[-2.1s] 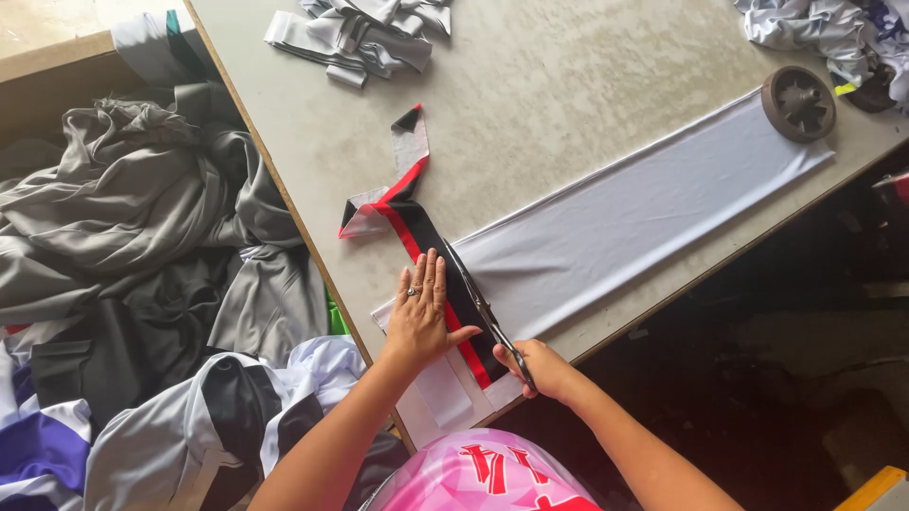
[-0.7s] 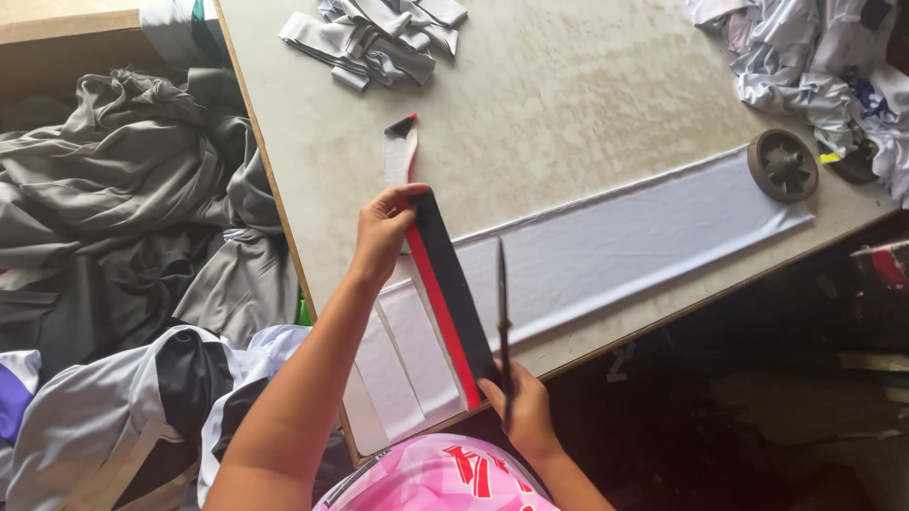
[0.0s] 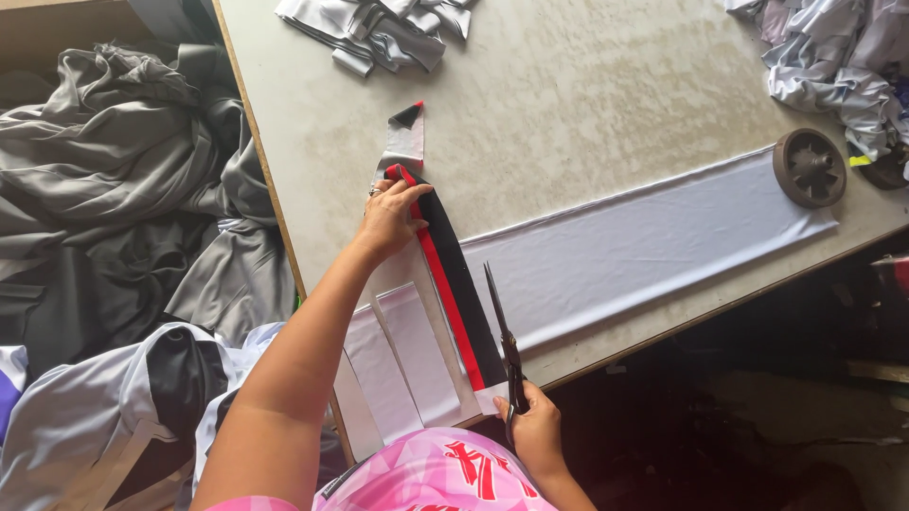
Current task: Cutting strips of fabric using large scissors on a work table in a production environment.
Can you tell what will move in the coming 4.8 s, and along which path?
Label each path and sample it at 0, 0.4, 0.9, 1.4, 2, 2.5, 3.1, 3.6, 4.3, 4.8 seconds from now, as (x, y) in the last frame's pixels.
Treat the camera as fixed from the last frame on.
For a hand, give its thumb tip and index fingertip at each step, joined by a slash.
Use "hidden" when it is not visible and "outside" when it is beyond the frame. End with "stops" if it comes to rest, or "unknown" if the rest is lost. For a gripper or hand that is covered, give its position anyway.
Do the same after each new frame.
large black scissors: (508, 343) (505, 345) (507, 342) (545, 418) (512, 402) (513, 400) (508, 383) (497, 351) (485, 325) (483, 312)
black and red fabric strip: (447, 270) (448, 270) (449, 267) (446, 260) (446, 260) (445, 257) (443, 257) (442, 253) stops
left hand: (425, 226)/(430, 191) (422, 222)/(430, 186) (422, 213)/(419, 199) (486, 363)/(463, 289) (486, 364)/(463, 287) (486, 364)/(463, 287) (485, 365)/(461, 287) (487, 366)/(462, 282) (473, 328)/(443, 254) (475, 331)/(445, 254)
right hand: (498, 401)/(505, 400) (492, 401)/(500, 396) (493, 398)/(501, 396) (567, 467)/(562, 492) (520, 455)/(532, 482) (518, 455)/(532, 478) (513, 430)/(524, 450) (499, 400)/(528, 426) (485, 370)/(515, 400) (477, 344)/(500, 377)

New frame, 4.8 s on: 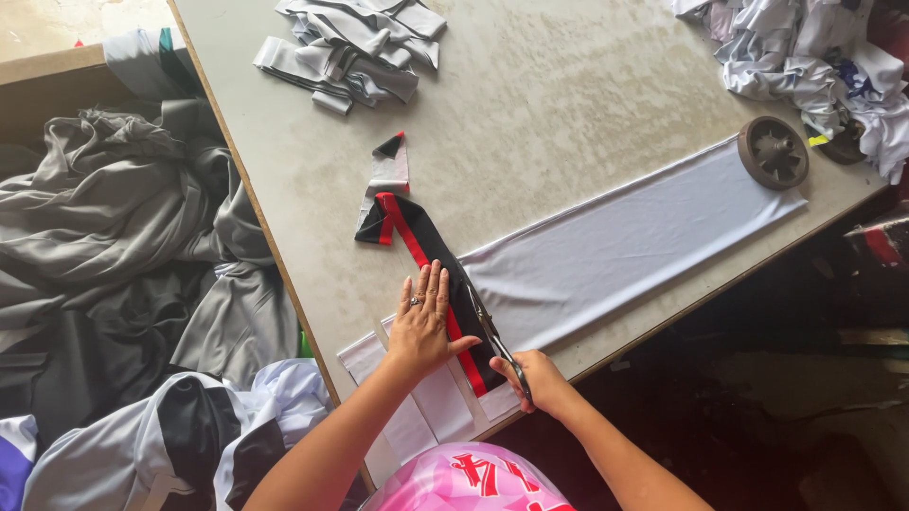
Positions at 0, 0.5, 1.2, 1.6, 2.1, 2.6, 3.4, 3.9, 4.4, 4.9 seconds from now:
large black scissors: (487, 325) (490, 319) (491, 320) (524, 307) (536, 312) (498, 243) (538, 334) (537, 335) (550, 334) (586, 403)
black and red fabric strip: (446, 270) (450, 271) (446, 267) (431, 275) (439, 301) (460, 277) (474, 267) stops
white fabric strip: hidden hidden hidden (460, 418) (481, 342) stops
left hand: (482, 345)/(444, 273) (485, 340)/(444, 269) (484, 338)/(445, 268) (478, 349)/(442, 283) (452, 265)/(452, 230) (434, 228)/(418, 216) (456, 238)/(448, 198) (452, 229)/(445, 191) (502, 304)/(484, 257) (529, 355)/(498, 288)
right hand: (486, 357)/(512, 386) (499, 340)/(512, 382) (489, 346)/(515, 377) (526, 359)/(543, 376) (552, 354)/(543, 341) (476, 298)/(481, 285) (544, 391)/(544, 375) (542, 392)/(546, 380) (545, 386)/(549, 375) (616, 445)/(615, 467)

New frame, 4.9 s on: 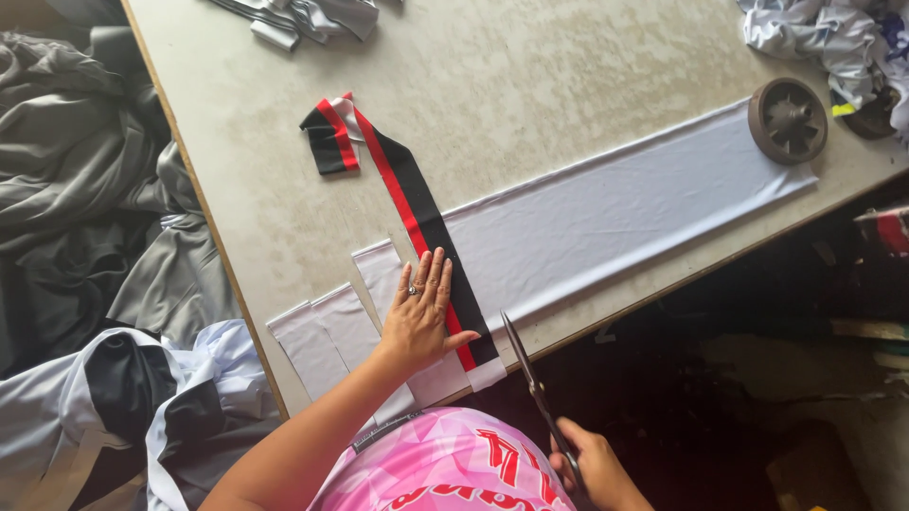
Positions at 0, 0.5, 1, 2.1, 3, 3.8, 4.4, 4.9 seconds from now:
large black scissors: (537, 389) (509, 381) (510, 384) (488, 331) (474, 304) (472, 286) (483, 230) (545, 300)
black and red fabric strip: (429, 231) (427, 231) (428, 233) (423, 235) (423, 231) (416, 235) (456, 233) (474, 224)
white fabric strip: hidden hidden hidden hidden hidden (425, 374) (455, 320) (455, 320)
left hand: (480, 335)/(449, 263) (479, 337)/(447, 263) (479, 337)/(447, 263) (478, 340)/(446, 265) (464, 299)/(428, 229) (468, 325)/(431, 251) (437, 199)/(425, 185) (450, 181)/(461, 161)
right hand: (562, 434)/(557, 457) (518, 432)/(534, 451) (514, 435)/(527, 455) (494, 377)/(516, 401) (477, 349)/(505, 374) (474, 323)/(496, 356) (448, 290)/(456, 282) (523, 356)/(533, 343)

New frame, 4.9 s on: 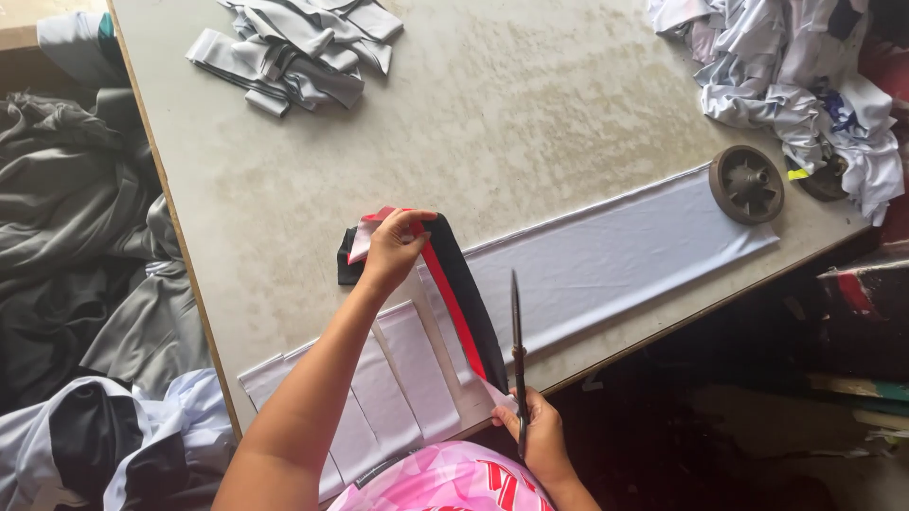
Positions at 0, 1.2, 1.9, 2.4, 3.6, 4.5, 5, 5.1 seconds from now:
large black scissors: (518, 352) (513, 358) (558, 441) (515, 418) (506, 387) (492, 360) (486, 341) (484, 337)
left hand: (426, 236)/(436, 218) (441, 275)/(444, 265) (485, 376)/(459, 303) (485, 376)/(458, 304) (484, 376)/(458, 304) (470, 335)/(440, 266) stops
right hand: (496, 410)/(506, 396) (499, 415)/(510, 406) (589, 496)/(576, 509) (527, 476)/(542, 492) (508, 438)/(540, 462) (497, 408)/(510, 433) (486, 380)/(515, 407) (486, 376)/(507, 402)

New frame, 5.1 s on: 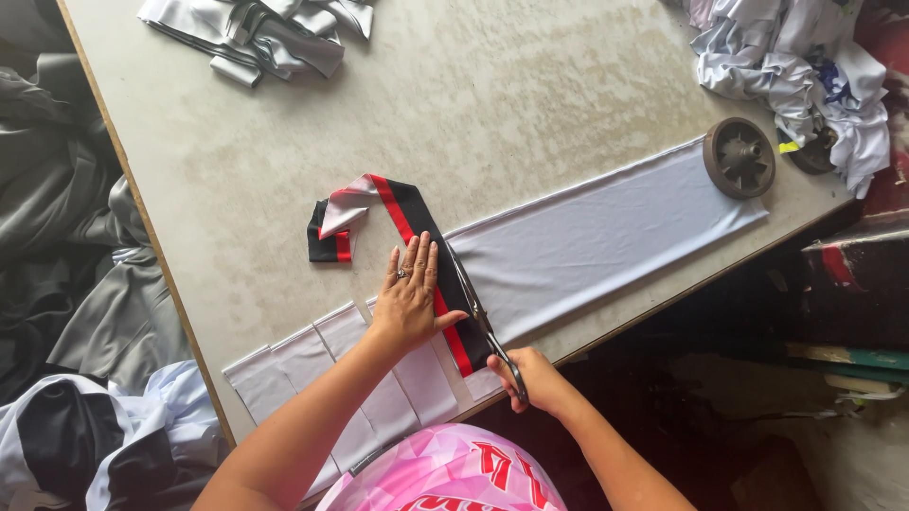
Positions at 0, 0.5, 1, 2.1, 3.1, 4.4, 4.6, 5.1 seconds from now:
large black scissors: (481, 317) (476, 302) (519, 288) (541, 314) (539, 305) (546, 376) (545, 375) (537, 355)
black and red fabric strip: (438, 255) (435, 254) (433, 287) (476, 255) (475, 249) stops
left hand: (468, 315)/(434, 245) (471, 316)/(435, 245) (403, 246)/(382, 239) (457, 219)/(464, 186) (453, 217)/(453, 220) (518, 342)/(486, 268) stops
right hand: (484, 356)/(506, 381) (478, 336)/(502, 365) (521, 331)/(518, 321) (541, 367)/(545, 353) (537, 355)/(546, 346) (562, 425)/(571, 446) (558, 430)/(574, 448) (548, 403)/(564, 420)

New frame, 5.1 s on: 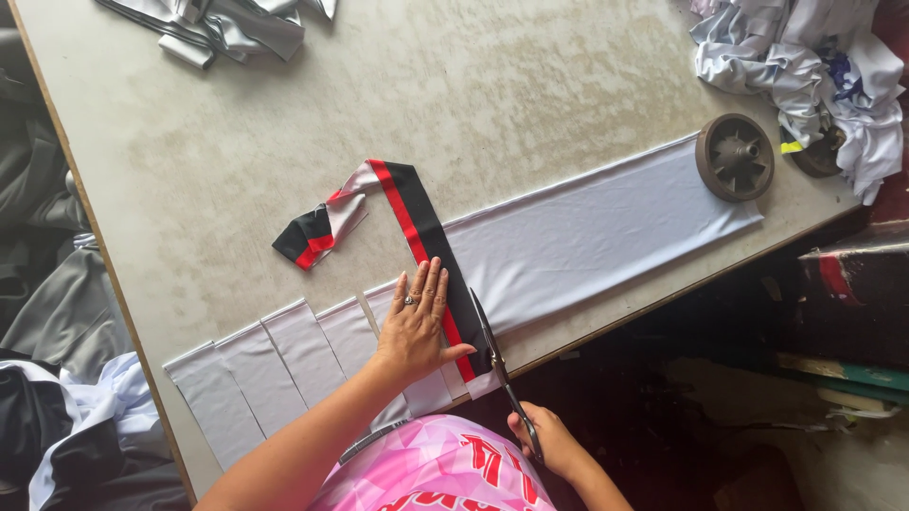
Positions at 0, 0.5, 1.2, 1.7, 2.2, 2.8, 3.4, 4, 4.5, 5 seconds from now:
large black scissors: (497, 363) (489, 342) (481, 324) (476, 312) (467, 294) (536, 265) (529, 288) stops
black and red fabric strip: (430, 244) (427, 246) (433, 248) (432, 247) (428, 241) (362, 182) outside outside (242, 434) (292, 414)
bunch of white fabric strips: hidden hidden hidden hidden hidden hidden hidden (317, 314) (263, 13) outside
left hand: (477, 349)/(445, 272) (476, 351)/(443, 273) (463, 309)/(430, 236) (464, 311)/(429, 236) (464, 309)/(430, 235) (287, 125)/(276, 112) outside (341, 361)/(340, 354) (214, 371)/(232, 356) (293, 405)/(270, 410)
right hand: (506, 413)/(524, 431) (498, 387)/(513, 413) (485, 366)/(507, 393) (479, 352)/(499, 378) (467, 333)/(501, 356) (527, 306)/(556, 315) (448, 331)/(436, 266) (354, 373)/(302, 341) (245, 42)/outside (500, 197)/(509, 192)

